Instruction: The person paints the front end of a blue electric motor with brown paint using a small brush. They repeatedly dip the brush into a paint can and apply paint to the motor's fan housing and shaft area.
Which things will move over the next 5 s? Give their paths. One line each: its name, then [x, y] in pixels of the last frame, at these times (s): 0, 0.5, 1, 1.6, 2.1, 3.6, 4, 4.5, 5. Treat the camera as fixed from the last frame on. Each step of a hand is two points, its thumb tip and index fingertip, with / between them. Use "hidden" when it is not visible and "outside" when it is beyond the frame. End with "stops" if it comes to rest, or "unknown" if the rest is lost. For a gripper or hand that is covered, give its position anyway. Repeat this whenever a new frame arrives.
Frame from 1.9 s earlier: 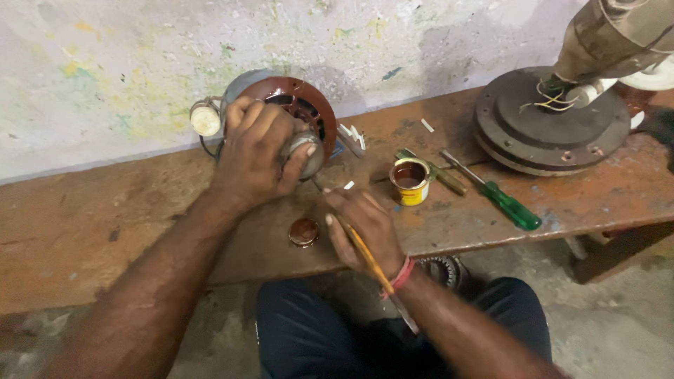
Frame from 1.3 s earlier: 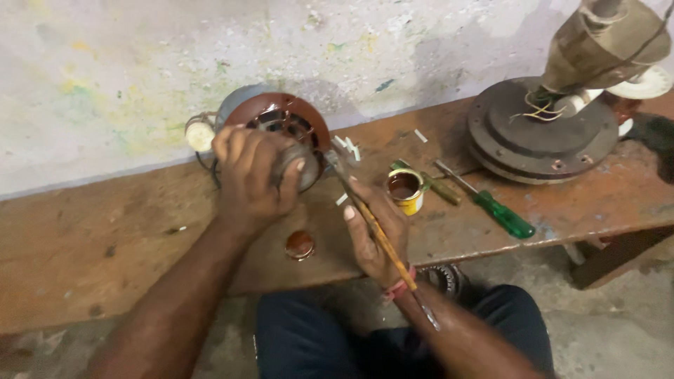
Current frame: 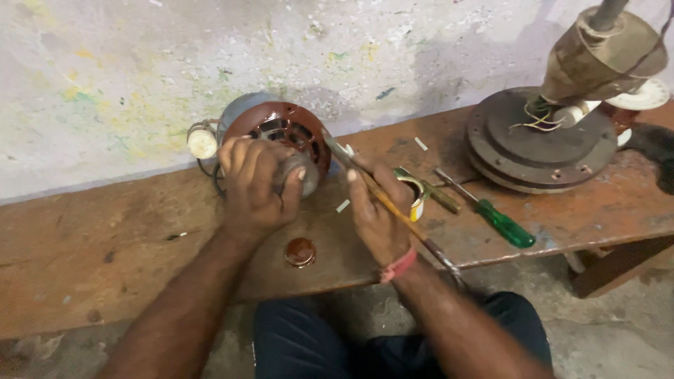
long wooden-handled paintbrush: [385, 202] [520, 194] [473, 179] [518, 191] [524, 183] [374, 174] [398, 205] [400, 219] [398, 241]
right hand: [355, 175]/[356, 161] [436, 190]/[444, 174] [421, 201]/[419, 188] [432, 204]/[440, 194] [465, 196]/[462, 186] [343, 157]/[342, 141] [360, 173]/[360, 153] [362, 184]/[362, 163] [359, 203]/[361, 184]

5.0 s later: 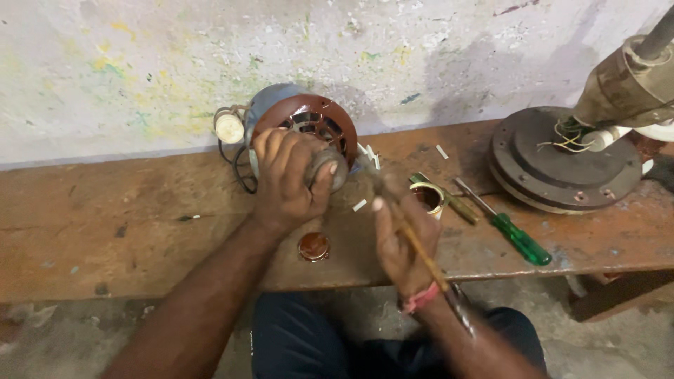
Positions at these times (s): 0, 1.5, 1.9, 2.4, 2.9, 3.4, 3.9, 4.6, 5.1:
long wooden-handled paintbrush: [417, 244] [394, 217] [423, 171] [441, 158] [468, 201] [539, 263] [554, 246] [539, 190] [542, 200]
left hand: [332, 164]/[321, 145] [330, 164]/[320, 146] [332, 165]/[320, 149] [332, 168]/[321, 149] [337, 193]/[346, 166] [376, 203]/[384, 187] [352, 220]/[358, 196] [211, 199]/[196, 189] [214, 199]/[202, 191]
right hand: [382, 202]/[385, 183] [369, 196]/[364, 170] [369, 146]/[362, 125] [390, 137]/[384, 116] [424, 170]/[415, 153] [498, 230]/[496, 207] [475, 213]/[480, 199] [466, 192]/[470, 180] [465, 191]/[471, 192]

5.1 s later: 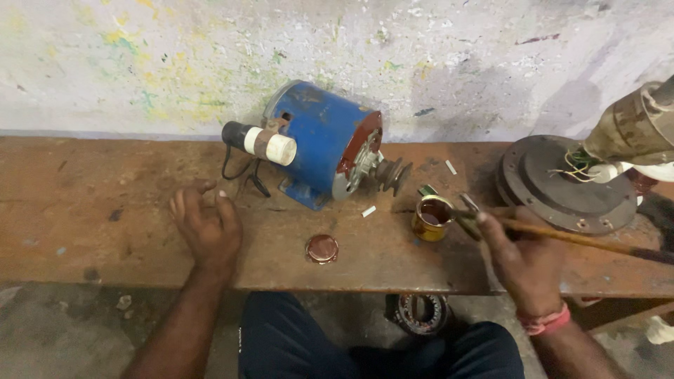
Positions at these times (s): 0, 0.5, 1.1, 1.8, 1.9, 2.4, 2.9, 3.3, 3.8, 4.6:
long wooden-handled paintbrush: [558, 235] [528, 241] [557, 250] [519, 245] [484, 235] [444, 207] [472, 212] [428, 227] [438, 234] [476, 234]
right hand: [483, 217]/[486, 219] [461, 228]/[461, 215] [489, 228]/[496, 227] [426, 220]/[427, 214] [405, 217]/[406, 209] [388, 205]/[383, 201] [410, 193]/[403, 181] [363, 208]/[370, 206] [369, 213]/[380, 212] [391, 206]/[392, 206]

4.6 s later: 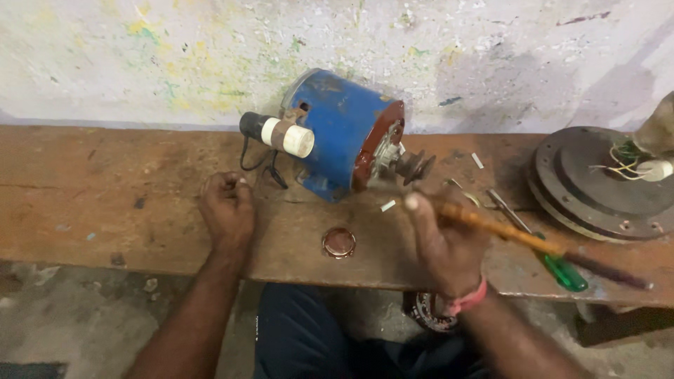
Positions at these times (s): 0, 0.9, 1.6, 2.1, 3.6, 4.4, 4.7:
long wooden-handled paintbrush: [503, 231] [482, 200] [443, 263] [470, 190] [448, 235] [476, 205] [478, 205]
right hand: [410, 198]/[411, 197] [401, 183]/[406, 171] [392, 221]/[394, 205] [426, 148]/[431, 136] [409, 203]/[415, 191] [418, 168]/[422, 165] [425, 179]/[426, 167]

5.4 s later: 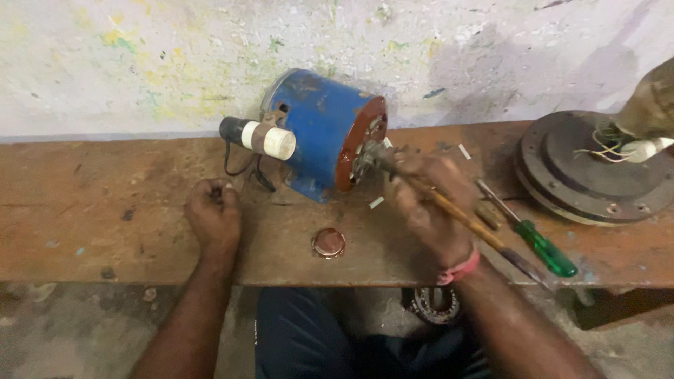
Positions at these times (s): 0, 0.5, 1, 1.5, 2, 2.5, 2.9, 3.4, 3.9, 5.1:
long wooden-handled paintbrush: [455, 212] [457, 202] [454, 165] [439, 121] [466, 150] [588, 258] [586, 284] [585, 261] [521, 179] [584, 215]
small round paint can lid: [327, 243] [327, 243] [327, 243] [327, 243] [327, 243] [327, 243] [340, 244] [454, 250] [450, 245] [450, 245]
left hand: [226, 186]/[224, 186] [224, 187]/[224, 186] [224, 188]/[222, 187] [226, 188]/[223, 187] [224, 185]/[220, 184] [333, 269]/[300, 212] [344, 267]/[314, 197] [456, 270]/[442, 217] [361, 251]/[352, 235] [354, 247]/[345, 235]
right hand: [399, 176]/[394, 169] [396, 172]/[396, 161] [387, 154]/[379, 143] [388, 149]/[384, 138] [389, 143]/[384, 138] [543, 231]/[554, 217] [547, 261]/[555, 253] [502, 231]/[509, 210] [470, 203]/[470, 188] [530, 200]/[533, 204]

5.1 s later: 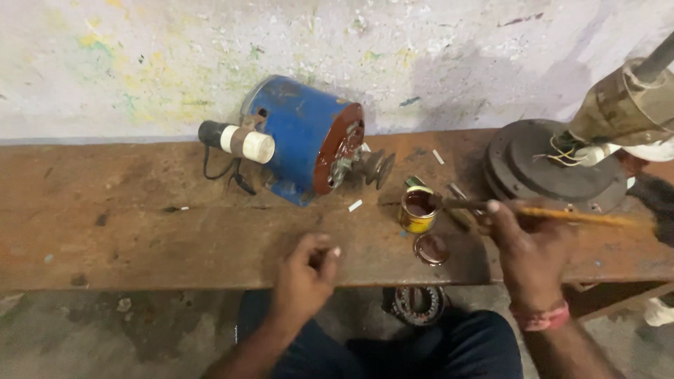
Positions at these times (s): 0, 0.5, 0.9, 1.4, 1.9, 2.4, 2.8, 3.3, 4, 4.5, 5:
long wooden-handled paintbrush: [548, 214] [460, 175] [465, 163] [452, 130] [455, 126] [457, 148] [470, 153] [438, 174] [446, 162] [446, 158] [399, 256]
left hand: [335, 250]/[327, 239] [294, 239]/[287, 231] stops
right hand: [499, 201]/[502, 204] [400, 151]/[404, 141] [394, 144]/[398, 136] [389, 133]/[388, 127] [394, 131]/[392, 126] [397, 148]/[397, 140] [398, 141]/[400, 137] [374, 165]/[380, 159] [378, 151]/[385, 158] [369, 149]/[377, 154] [357, 208]/[362, 196]

